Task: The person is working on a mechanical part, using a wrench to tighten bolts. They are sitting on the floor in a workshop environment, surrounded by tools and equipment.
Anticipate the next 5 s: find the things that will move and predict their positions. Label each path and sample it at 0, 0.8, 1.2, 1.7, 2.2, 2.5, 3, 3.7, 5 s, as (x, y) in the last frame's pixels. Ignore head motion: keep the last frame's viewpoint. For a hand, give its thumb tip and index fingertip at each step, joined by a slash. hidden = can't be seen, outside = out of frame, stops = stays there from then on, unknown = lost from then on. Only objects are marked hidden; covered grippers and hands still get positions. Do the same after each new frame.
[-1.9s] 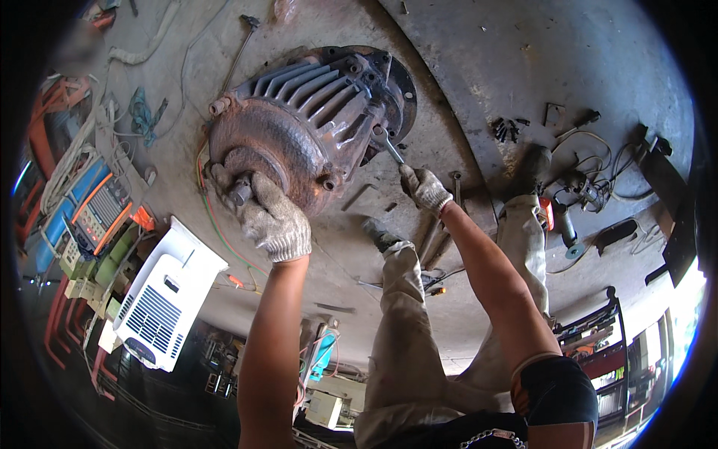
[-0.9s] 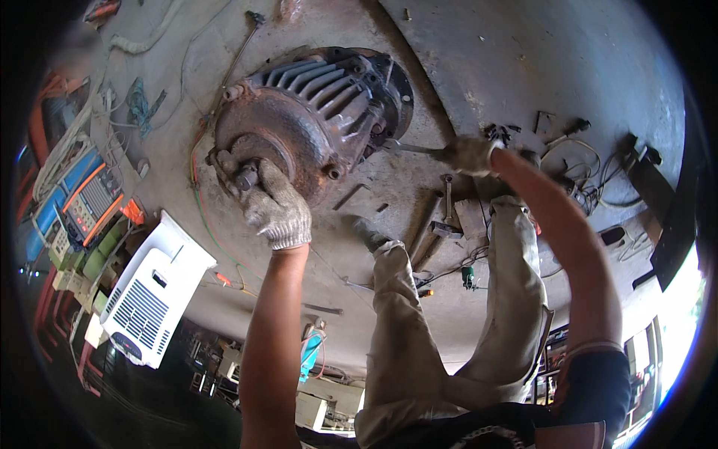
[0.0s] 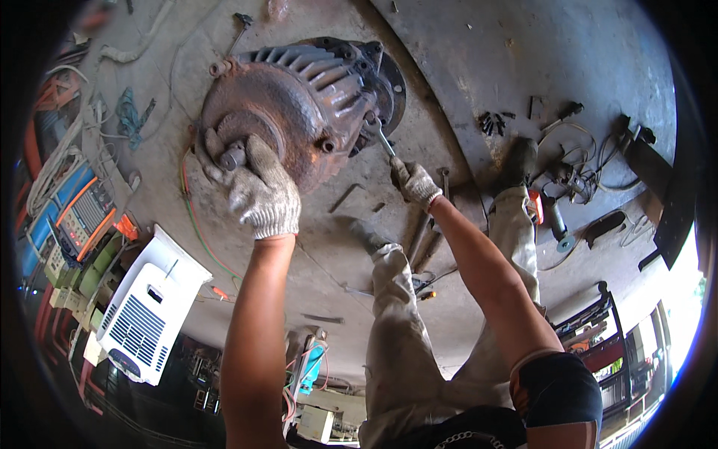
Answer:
silver combination wrench: (392, 154) (402, 153) (417, 124) (396, 160) (384, 151) (380, 156) (389, 150) (418, 119) (417, 112)
left hand: (253, 138)/(235, 135) (254, 152)/(223, 144) (257, 150)/(230, 143) (251, 141)/(235, 135) (263, 136)/(212, 130) (264, 137)/(212, 129) (256, 138)/(236, 136) (262, 142)/(252, 151) (260, 141)/(253, 150)
right hand: (391, 159)/(396, 184) (401, 161)/(415, 177) (421, 130)/(440, 133) (396, 168)/(401, 186) (384, 158)/(386, 181) (382, 165)/(379, 180) (390, 155)/(394, 172) (421, 126)/(439, 124) (421, 127)/(421, 121)

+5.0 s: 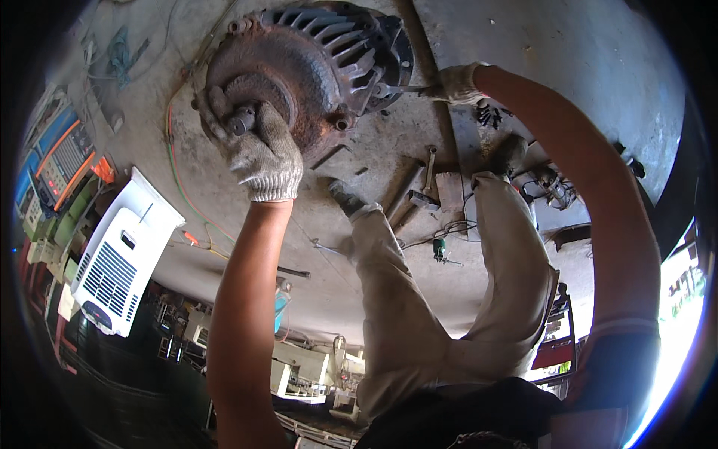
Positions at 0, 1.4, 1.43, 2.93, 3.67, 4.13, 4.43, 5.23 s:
silver combination wrench: (420, 90) (420, 90) (421, 91) (345, 124) (398, 128) (349, 126) (349, 119) (399, 115)
left hand: (268, 103)/(257, 109) (267, 103)/(249, 101) (268, 102)/(252, 105) (259, 107)/(244, 95) (272, 96)/(236, 85) (264, 99)/(237, 90) (261, 100)/(240, 87) (257, 104)/(238, 100)
right hand: (421, 106)/(421, 99) (417, 103)/(436, 109) (418, 101)/(436, 103) (341, 119)/(323, 141) (394, 136)/(401, 150) (347, 125)/(330, 144) (348, 120)/(333, 140) (400, 119)/(411, 138)

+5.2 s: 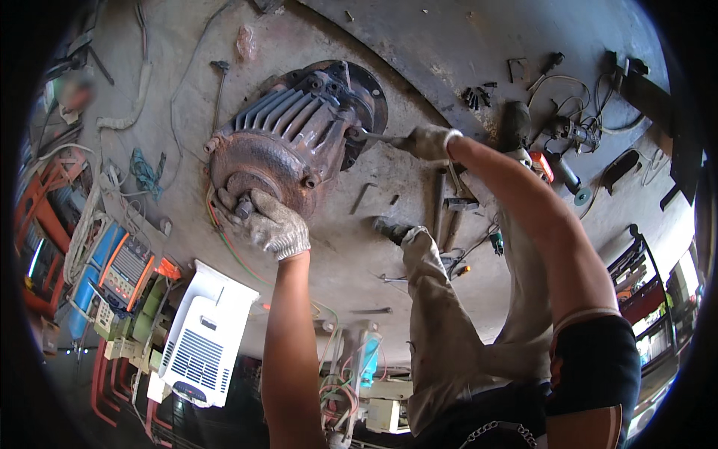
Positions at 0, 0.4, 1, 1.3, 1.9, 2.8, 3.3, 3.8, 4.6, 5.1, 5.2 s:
silver combination wrench: (392, 139) (377, 160) (373, 153) (380, 155) (397, 147) (393, 149) (402, 120) (385, 152) (395, 108) (390, 159) (385, 159)
left hand: (258, 188)/(246, 188) (257, 184)/(237, 184) (259, 186)/(240, 186) (261, 190)/(247, 190) (262, 184)/(248, 187) (260, 187)/(239, 186) (261, 185)/(241, 183) (259, 182)/(243, 181) (262, 187)/(244, 187) (258, 183)/(231, 184) (258, 184)/(233, 183)
right hand: (392, 143)/(413, 154) (375, 167)/(383, 191) (368, 159)/(376, 179) (373, 160)/(391, 176) (396, 153)/(416, 169) (391, 154)/(405, 166) (400, 125)/(424, 119) (384, 159)/(396, 178) (403, 132)/(420, 120) (389, 163)/(401, 179) (383, 164)/(393, 181)

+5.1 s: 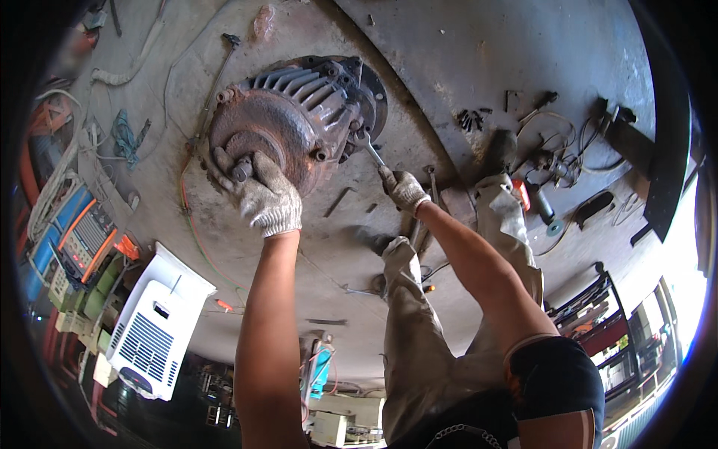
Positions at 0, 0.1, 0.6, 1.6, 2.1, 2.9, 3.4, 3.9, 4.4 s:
silver combination wrench: (380, 163) (375, 162) (378, 154) (408, 143) (376, 151) (397, 143) (378, 150) (400, 113) (380, 153)
left hand: (259, 151)/(227, 149) (258, 151)/(228, 149) (260, 153)/(236, 151) (265, 154)/(242, 151) (261, 149)/(231, 147) (262, 150)/(231, 149) (258, 149)/(236, 150) (262, 152)/(248, 153) (261, 149)/(239, 150)
right hand: (380, 167)/(387, 185) (373, 167)/(379, 186) (376, 158)/(386, 173) (406, 145)/(425, 160) (374, 153)/(385, 176) (395, 147)/(413, 163) (376, 153)/(386, 169) (397, 121)/(410, 111) (378, 158)/(389, 177)

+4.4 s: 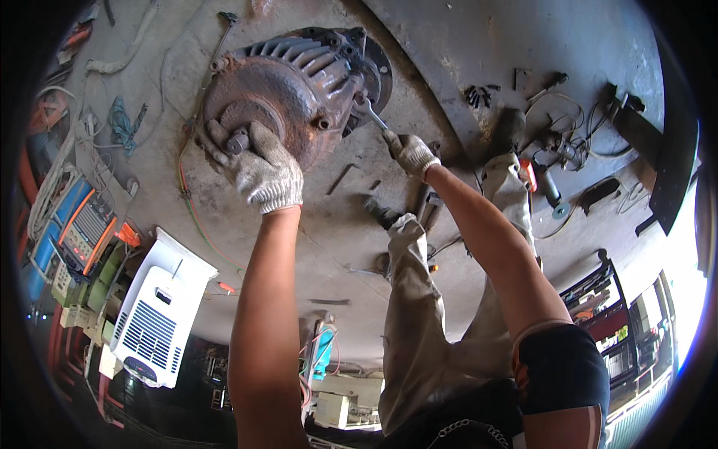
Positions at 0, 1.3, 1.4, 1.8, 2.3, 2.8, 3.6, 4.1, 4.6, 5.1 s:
silver combination wrench: (385, 128) (397, 154) (391, 152) (373, 123) (347, 137) (339, 133) (344, 136) (389, 130) (354, 135) (339, 132)
left hand: (259, 121)/(235, 124) (257, 121)/(221, 121) (256, 121)/(223, 121) (255, 119)/(213, 124) (257, 118)/(209, 120) (257, 118)/(213, 119) (258, 115)/(219, 118) (257, 118)/(215, 120) (258, 119)/(232, 119) (255, 119)/(217, 123)
right hand: (383, 133)/(394, 152) (398, 153)/(396, 145) (394, 151)/(387, 143) (367, 135)/(375, 119) (346, 131)/(338, 132) (339, 125)/(331, 131) (339, 127)/(334, 137) (377, 127)/(385, 137) (352, 130)/(342, 140) (340, 122)/(328, 130)

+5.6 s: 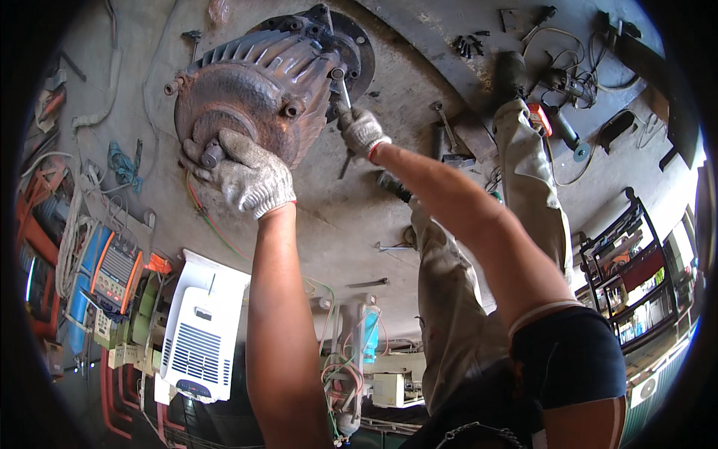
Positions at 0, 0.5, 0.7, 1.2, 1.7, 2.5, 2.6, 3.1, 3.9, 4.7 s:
silver combination wrench: (347, 110) (381, 77) (380, 87) (333, 115) (368, 98) (349, 109) (345, 111) (377, 66) (333, 114) (374, 58)
left hand: (228, 127)/(205, 139) (233, 126)/(190, 141) (233, 124)/(190, 139) (227, 127)/(208, 134) (227, 130)/(208, 140) (231, 125)/(192, 137) (227, 127)/(197, 136) (226, 128)/(188, 142) (230, 124)/(196, 133) (231, 124)/(187, 142)
right hand: (338, 104)/(343, 126) (367, 84)/(393, 84) (366, 91)/(387, 106) (333, 99)/(323, 122) (346, 96)/(362, 113) (343, 101)/(341, 124) (342, 100)/(333, 123) (364, 74)/(383, 71) (333, 98)/(320, 123) (357, 68)/(385, 54)

